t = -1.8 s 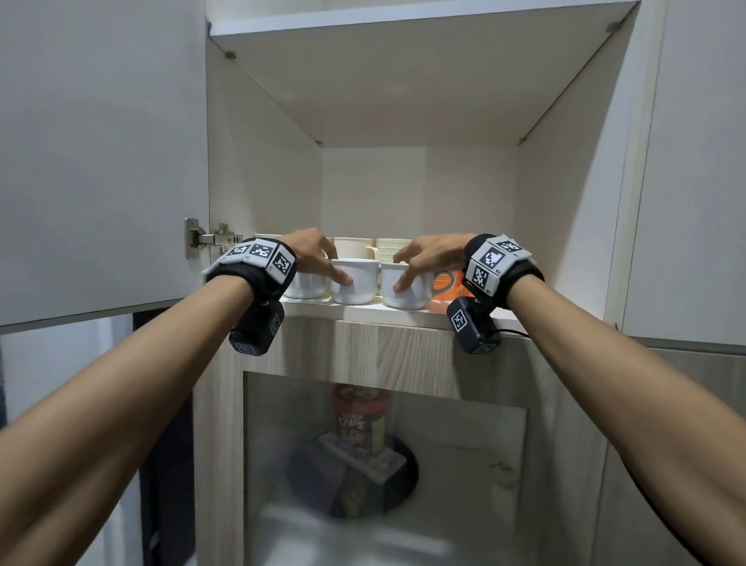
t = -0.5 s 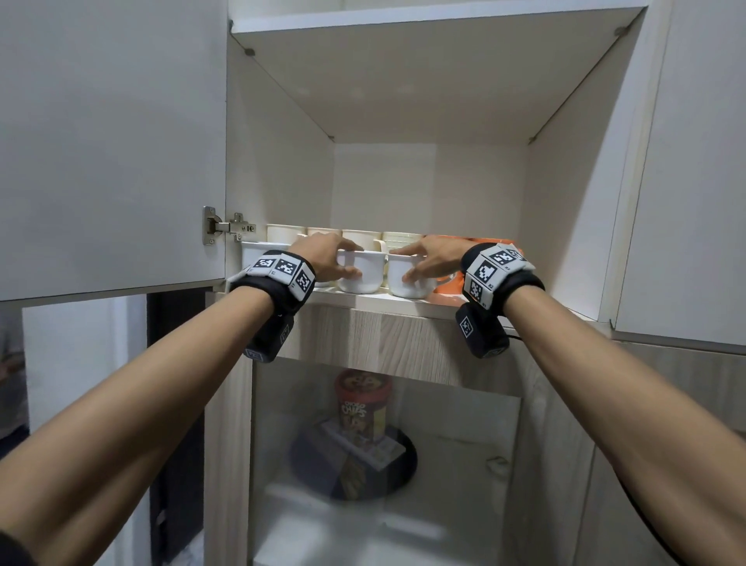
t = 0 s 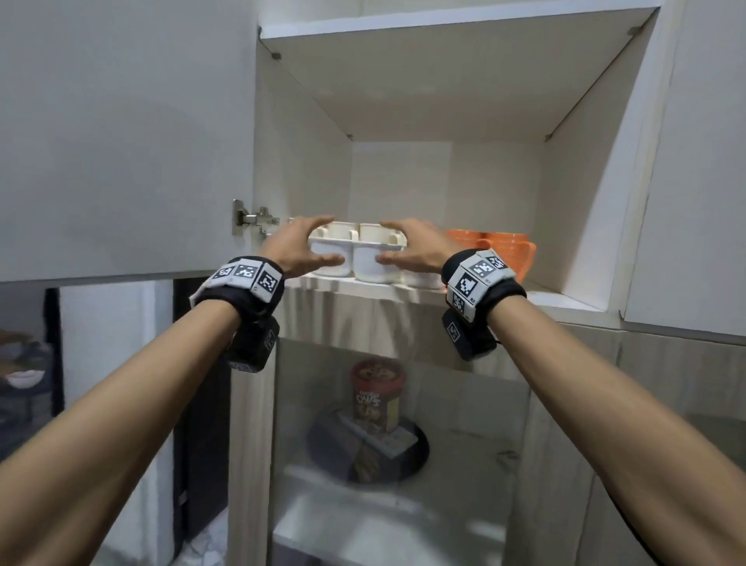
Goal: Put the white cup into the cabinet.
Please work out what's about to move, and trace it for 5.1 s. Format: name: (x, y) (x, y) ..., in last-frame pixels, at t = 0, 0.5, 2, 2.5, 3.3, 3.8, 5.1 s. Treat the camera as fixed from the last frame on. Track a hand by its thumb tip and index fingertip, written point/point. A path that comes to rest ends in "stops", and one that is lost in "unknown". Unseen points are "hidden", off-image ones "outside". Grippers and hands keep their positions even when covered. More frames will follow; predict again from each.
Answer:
white cup: hidden hidden outside outside (369, 335) (460, 268) (475, 274)
white cup: hidden hidden outside outside (493, 361) (548, 267) (550, 281)
left hand: (342, 259)/(331, 218) (98, 530)/(76, 485) outside outside (391, 346)/(388, 287) (490, 272)/(466, 247) (499, 282)/(465, 256)
right hand: (377, 257)/(381, 223) (146, 492)/(157, 441) outside outside (472, 378)/(488, 291) (534, 284)/(532, 238) (528, 282)/(530, 272)

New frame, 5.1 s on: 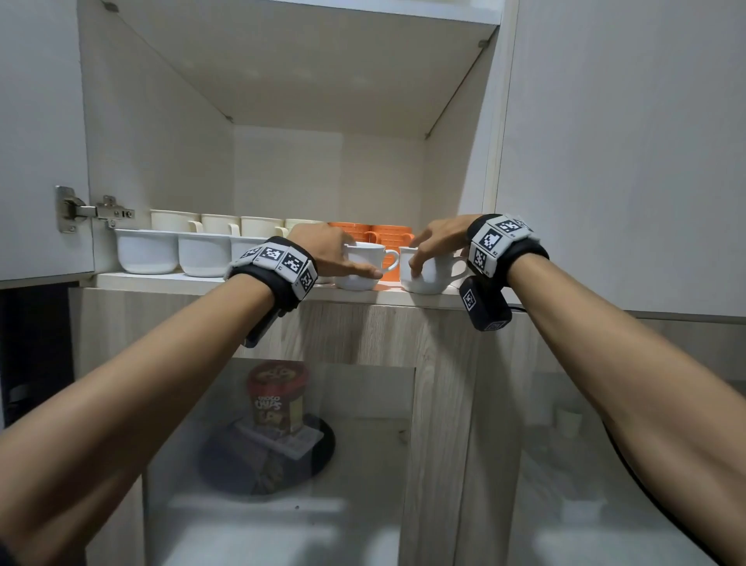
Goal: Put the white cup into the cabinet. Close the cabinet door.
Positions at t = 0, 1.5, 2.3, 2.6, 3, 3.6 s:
left hand: (382, 273)/(352, 249) (364, 276)/(336, 265) (366, 270)/(339, 254) (339, 271)/(317, 230) (190, 270)/(173, 212) unknown
right hand: (408, 272)/(411, 262) (415, 278)/(408, 246) (405, 281)/(407, 241) (384, 278)/(384, 238) (277, 285)/(313, 206) unknown

